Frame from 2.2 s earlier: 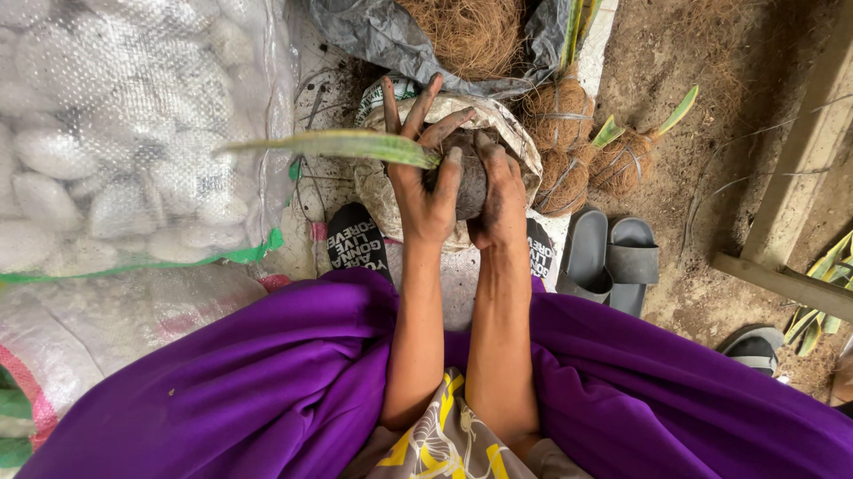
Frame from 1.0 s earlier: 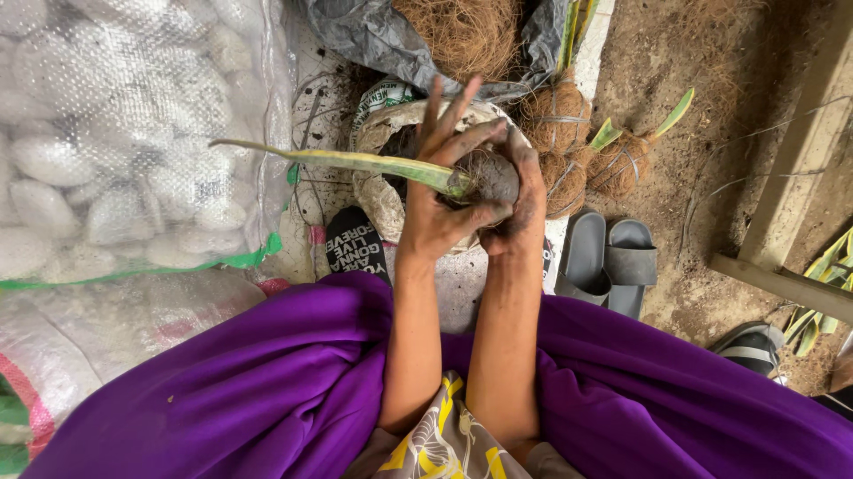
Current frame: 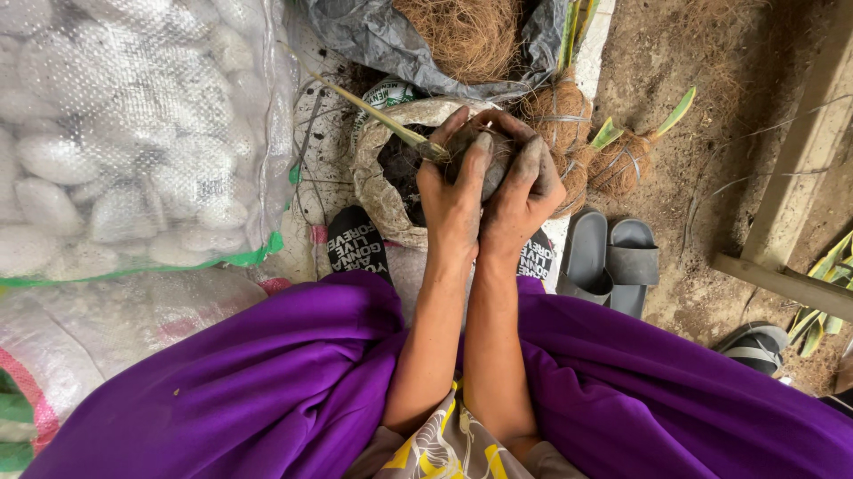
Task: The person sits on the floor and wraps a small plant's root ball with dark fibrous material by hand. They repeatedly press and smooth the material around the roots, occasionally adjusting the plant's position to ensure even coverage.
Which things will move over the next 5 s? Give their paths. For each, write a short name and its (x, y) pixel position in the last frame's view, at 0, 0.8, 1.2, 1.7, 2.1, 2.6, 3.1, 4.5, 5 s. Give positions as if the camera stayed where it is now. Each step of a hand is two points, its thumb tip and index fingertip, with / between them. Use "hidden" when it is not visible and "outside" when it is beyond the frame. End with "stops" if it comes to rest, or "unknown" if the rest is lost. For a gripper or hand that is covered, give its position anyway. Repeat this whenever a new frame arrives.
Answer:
snake plant with dark soil root ball: (480, 160) (478, 185) (482, 188) (479, 174) (456, 161) (447, 161) (474, 173) (459, 184) (468, 189)
left hand: (482, 145)/(468, 112) (452, 157)/(478, 142) (459, 156)/(495, 150) (457, 138)/(463, 109) (465, 152)/(435, 116) (431, 143)/(425, 118) (456, 147)/(463, 127) (430, 137)/(458, 132) (465, 147)/(474, 139)
right hand: (537, 146)/(506, 123) (555, 146)/(517, 89) (556, 150)/(480, 118) (539, 141)/(494, 125) (472, 160)/(511, 108) (452, 166)/(462, 105) (535, 154)/(487, 140) (527, 146)/(480, 117) (534, 140)/(472, 116)

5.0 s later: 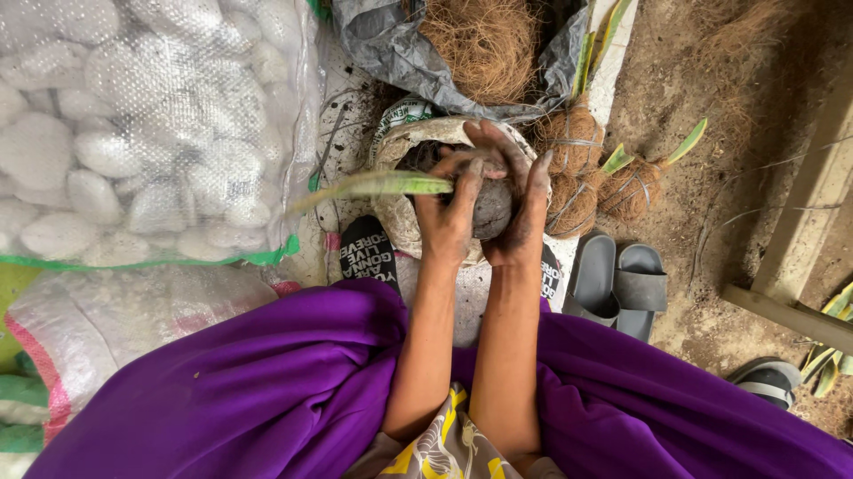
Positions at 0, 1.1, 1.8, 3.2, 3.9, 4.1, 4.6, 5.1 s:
left hand: (479, 165)/(488, 157) (481, 173)/(499, 170) (484, 177)/(492, 169) (492, 184)/(498, 182) (462, 159)/(465, 142) (469, 168)/(472, 142) (496, 194)/(495, 171) (466, 182)/(475, 130)
right hand: (546, 160)/(487, 135) (545, 166)/(495, 154) (583, 182)/(519, 122) (570, 173)/(485, 150) (505, 172)/(489, 151) (534, 190)/(474, 154) (579, 173)/(556, 115) (524, 160)/(493, 165)

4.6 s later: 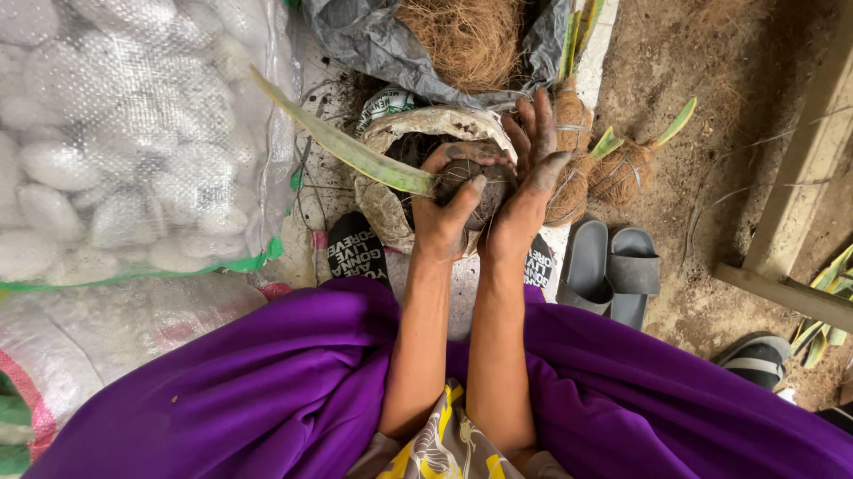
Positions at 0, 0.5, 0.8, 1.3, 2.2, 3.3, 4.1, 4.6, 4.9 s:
left hand: (484, 186)/(483, 161) (452, 175)/(460, 120) (498, 176)/(459, 120) (476, 160)/(461, 133) (450, 155)/(456, 139) (450, 153)/(460, 133) (487, 192)/(495, 167) (460, 150)/(473, 125) (463, 160)/(470, 148)
right hand: (568, 161)/(543, 100) (512, 148)/(480, 154) (573, 176)/(495, 134) (561, 175)/(488, 140) (524, 193)/(489, 126) (500, 161)/(473, 152) (556, 160)/(477, 132) (519, 167)/(491, 152) (516, 155)/(509, 108)

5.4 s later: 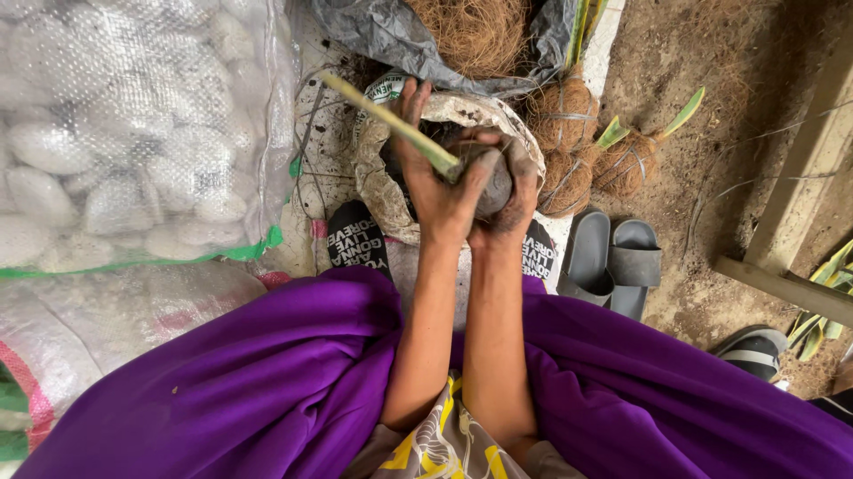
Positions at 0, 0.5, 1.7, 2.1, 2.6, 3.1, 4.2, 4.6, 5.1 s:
snake plant with dark soil root ball: (477, 180) (397, 157) (386, 157) (409, 158) (424, 163) (436, 167) (457, 191) (456, 203) (453, 203)
clump of dark fibrous soil: hidden hidden (458, 182) (481, 154) (496, 163) (492, 168) (501, 148) (501, 165) (498, 165)
left hand: (499, 157)/(429, 88) (399, 139)/(372, 115) (384, 136)/(362, 119) (408, 136)/(384, 121) (440, 144)/(419, 123) (464, 159)/(445, 134) (479, 204)/(476, 140) (473, 218)/(480, 176) (474, 215)/(473, 175)
right hand: (531, 151)/(488, 136) (534, 131)/(517, 110) (443, 203)/(462, 162) (512, 146)/(505, 127) (544, 152)/(541, 129) (523, 151)/(494, 146) (537, 139)/(515, 126) (529, 144)/(519, 144) (539, 142)/(511, 167)

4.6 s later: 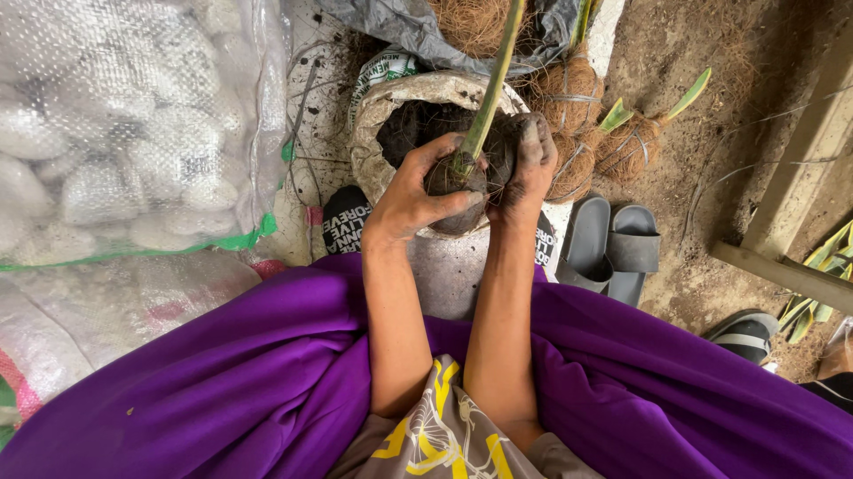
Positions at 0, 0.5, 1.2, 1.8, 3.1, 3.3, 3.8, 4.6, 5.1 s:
snake plant with dark soil root ball: (456, 189) (452, 189) (455, 192) (455, 185) (439, 176) (444, 169) (431, 168) (450, 176) (427, 166)
clump of dark fibrous soil: (501, 149) (499, 149) (503, 150) (513, 151) (496, 141) (496, 138) (482, 144) (496, 147) (476, 151)
left hand: (474, 204)/(480, 161) (475, 201)/(473, 159) (467, 212)/(486, 163) (477, 198)/(478, 166) (466, 182)/(457, 120) (476, 177)/(459, 112) (459, 159)/(448, 123) (477, 169)/(471, 125) (448, 155)/(435, 132)
right hand: (531, 127)/(520, 128) (541, 126)/(512, 152) (540, 123)/(520, 127) (575, 127)/(537, 129) (498, 138)/(508, 113) (486, 132)/(515, 113) (509, 126)/(500, 159) (483, 146)/(483, 142) (486, 142)/(482, 152)

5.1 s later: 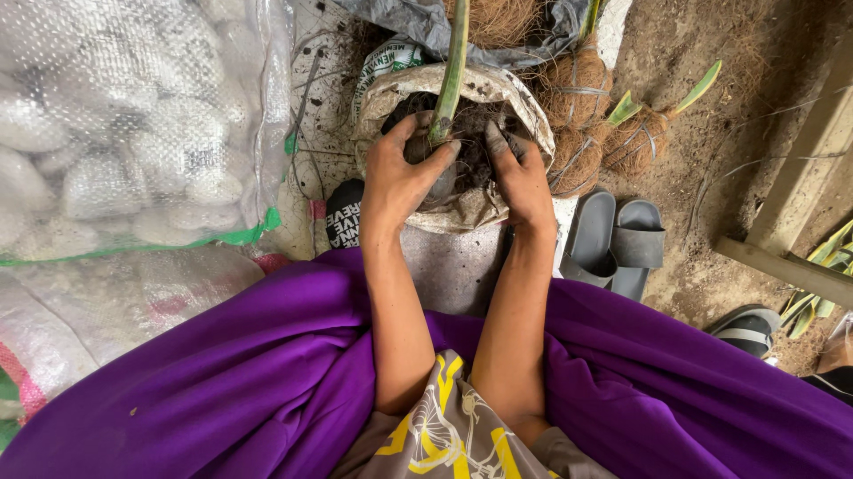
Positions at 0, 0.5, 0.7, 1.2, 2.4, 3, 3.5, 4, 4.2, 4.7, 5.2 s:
snake plant with dark soil root ball: (432, 160) (427, 160) (419, 159) (424, 154) (458, 139) (486, 162) (482, 162) (474, 150) (477, 153) (481, 138) (484, 146)
clump of dark fibrous soil: (480, 144) (485, 161) (484, 159) (495, 134) (495, 145) hidden hidden hidden hidden hidden hidden
left hand: (453, 149)/(439, 124) (454, 150)/(430, 130) (444, 139)/(419, 123) (440, 129)/(429, 104) (481, 159)/(461, 97) (499, 179)/(498, 102) (494, 147)/(489, 122) (487, 138)/(473, 112) (494, 140)/(483, 119) (504, 127)/(486, 90) (462, 121)/(477, 100)
right hand: (491, 135)/(486, 145) (519, 133)/(510, 125) (522, 130)/(518, 127) (501, 149)/(533, 109) (507, 145)/(502, 141) (541, 121)/(542, 98) (587, 124)/(534, 79) (526, 119)/(484, 95) (531, 129)/(498, 107) (544, 119)/(533, 80) (554, 149)/(525, 74)

